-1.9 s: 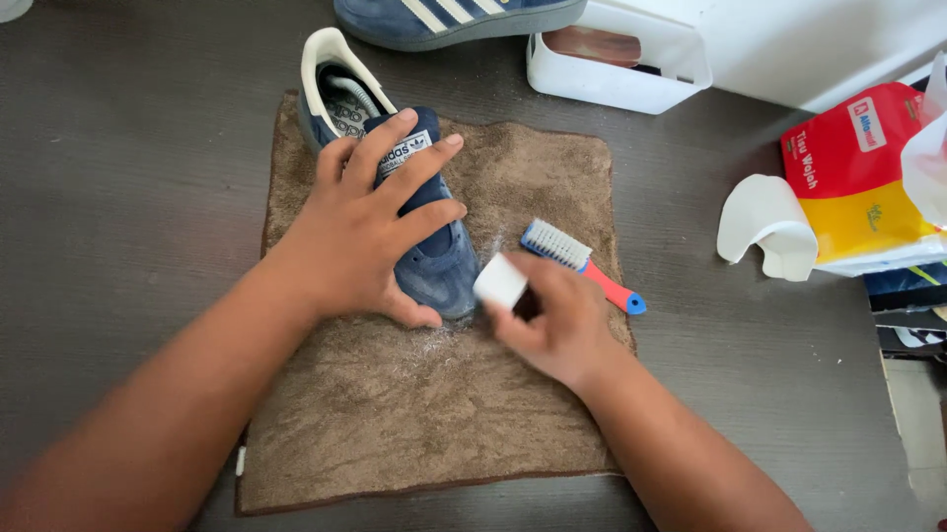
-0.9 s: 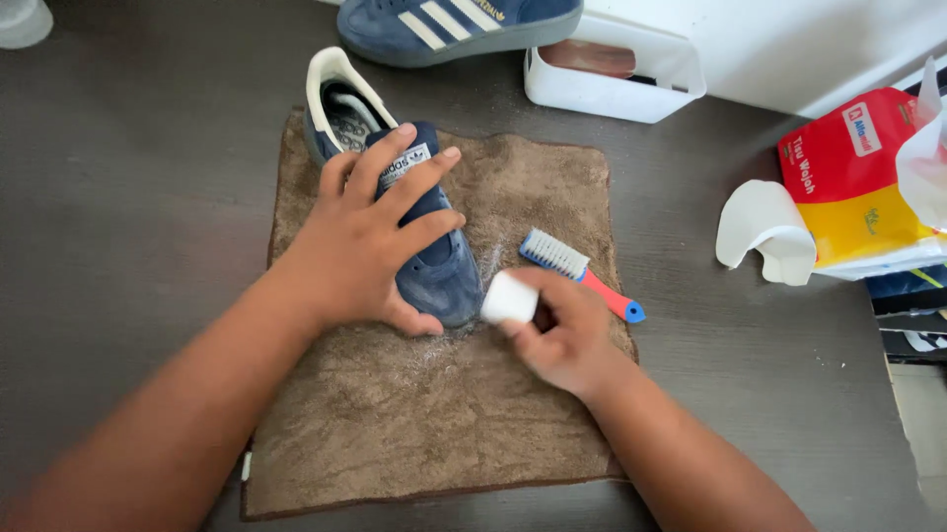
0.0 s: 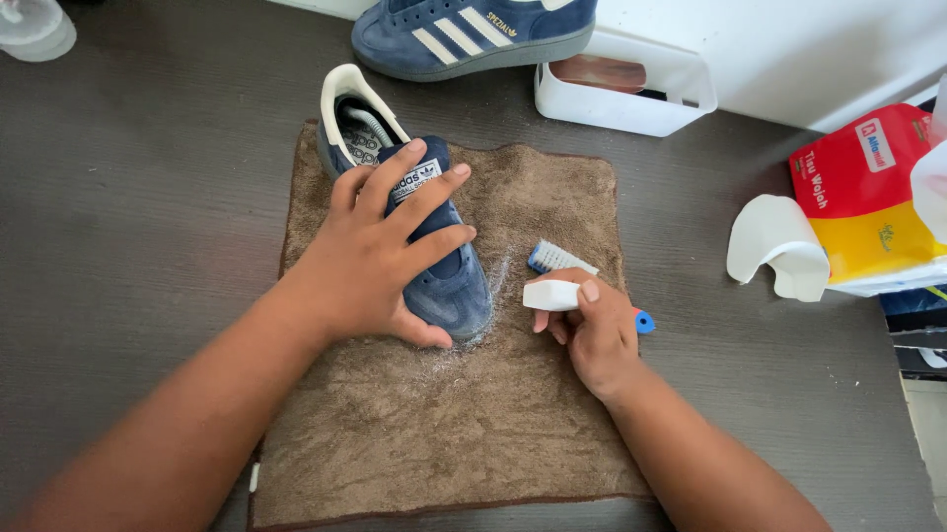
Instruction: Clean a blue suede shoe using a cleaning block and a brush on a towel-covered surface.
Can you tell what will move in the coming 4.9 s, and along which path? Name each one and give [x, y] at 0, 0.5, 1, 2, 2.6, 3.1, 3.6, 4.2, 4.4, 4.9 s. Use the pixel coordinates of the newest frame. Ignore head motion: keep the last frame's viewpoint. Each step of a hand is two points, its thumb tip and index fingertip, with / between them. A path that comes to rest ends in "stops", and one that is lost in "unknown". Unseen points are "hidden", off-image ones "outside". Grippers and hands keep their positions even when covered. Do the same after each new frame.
white cleaning block: [550, 296] [546, 311] [527, 337] [519, 308] [512, 310] [510, 321] [507, 320] [508, 323] [510, 317] [516, 297]
left hand: [454, 348]/[462, 233] [473, 345]/[473, 238] [528, 361]/[492, 281] [472, 310]/[456, 195] [464, 323]/[433, 152] [460, 322]/[440, 156] stops
right hand: [585, 282]/[530, 290] [575, 308]/[532, 294] [541, 353]/[521, 314] [511, 321]/[515, 286] [507, 322]/[504, 298] [504, 333]/[503, 307] [504, 334]/[498, 306] [502, 336]/[499, 310] [504, 330]/[505, 301] [513, 309]/[514, 283]

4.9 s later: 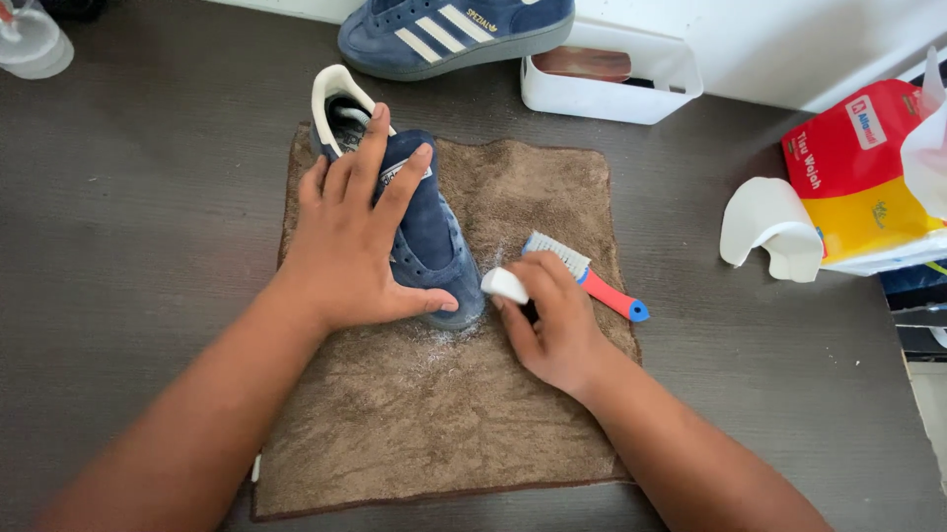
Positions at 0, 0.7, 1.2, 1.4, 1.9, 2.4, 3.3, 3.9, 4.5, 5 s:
white cleaning block: [505, 287] [496, 314] [493, 320] [499, 297] [501, 292] [499, 296] [498, 299] [494, 319] stops
right hand: [502, 298]/[502, 273] [493, 321]/[493, 296] [491, 333]/[487, 305] [497, 310]/[493, 283] [498, 302]/[498, 280] [502, 308]/[496, 283] [497, 311]/[493, 284] [495, 331]/[485, 303] [493, 320]/[491, 290] [493, 327]/[488, 301]

